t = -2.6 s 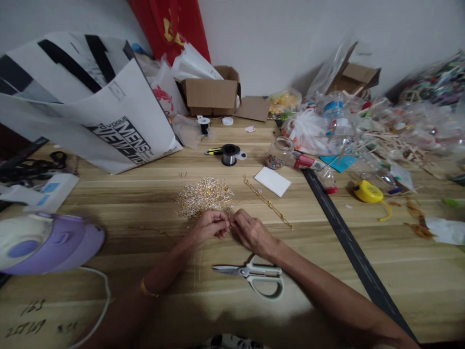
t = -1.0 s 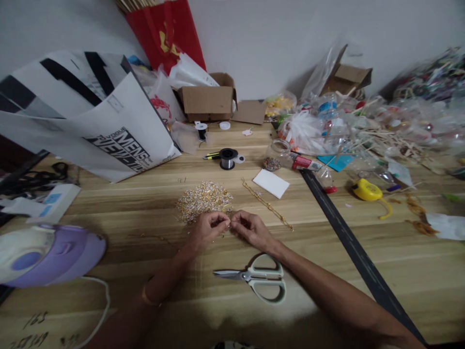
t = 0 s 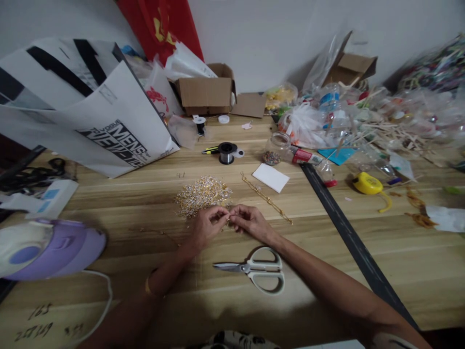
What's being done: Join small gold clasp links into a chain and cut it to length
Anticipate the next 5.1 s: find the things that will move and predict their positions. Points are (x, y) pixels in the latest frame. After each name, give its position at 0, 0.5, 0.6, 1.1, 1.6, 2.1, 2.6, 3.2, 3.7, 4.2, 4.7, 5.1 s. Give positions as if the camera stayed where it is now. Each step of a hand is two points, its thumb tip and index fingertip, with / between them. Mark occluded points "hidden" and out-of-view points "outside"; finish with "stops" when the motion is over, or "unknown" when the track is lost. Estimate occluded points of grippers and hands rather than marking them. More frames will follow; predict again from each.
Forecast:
thin gold link chain: (228, 221) (228, 222) (228, 222) (228, 222) (228, 222) (226, 222) (221, 223) (221, 225) stops
left hand: (228, 216)/(229, 218) (228, 216)/(229, 218) (228, 216)/(229, 218) (228, 216)/(229, 218) (228, 216)/(229, 219) (228, 214)/(226, 216) (223, 207)/(221, 210) (222, 208)/(221, 213) (226, 207)/(226, 214) (232, 221)/(230, 220) (231, 224)/(230, 217) (229, 220)/(230, 217)
right hand: (229, 218)/(231, 219) (230, 217)/(232, 220) (230, 217)/(232, 219) (230, 217)/(231, 219) (231, 215)/(233, 219) (230, 217)/(233, 221) (229, 219)/(233, 222) (228, 226)/(230, 229) (231, 223)/(232, 226) (233, 220)/(233, 223) stops

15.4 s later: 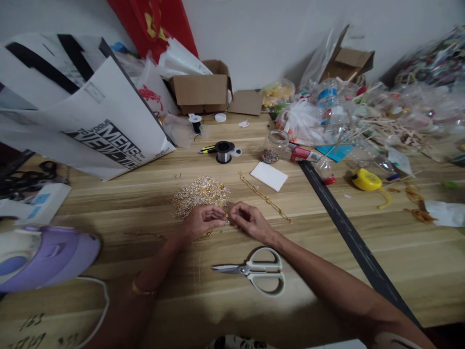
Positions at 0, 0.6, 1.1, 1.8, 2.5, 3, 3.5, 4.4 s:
left hand: (227, 224)/(225, 217) (225, 217)/(222, 220) (223, 213)/(220, 218) (221, 211)/(219, 217) (226, 215)/(221, 218) (230, 216)/(225, 224) (228, 223)/(226, 219) (227, 224)/(225, 220)

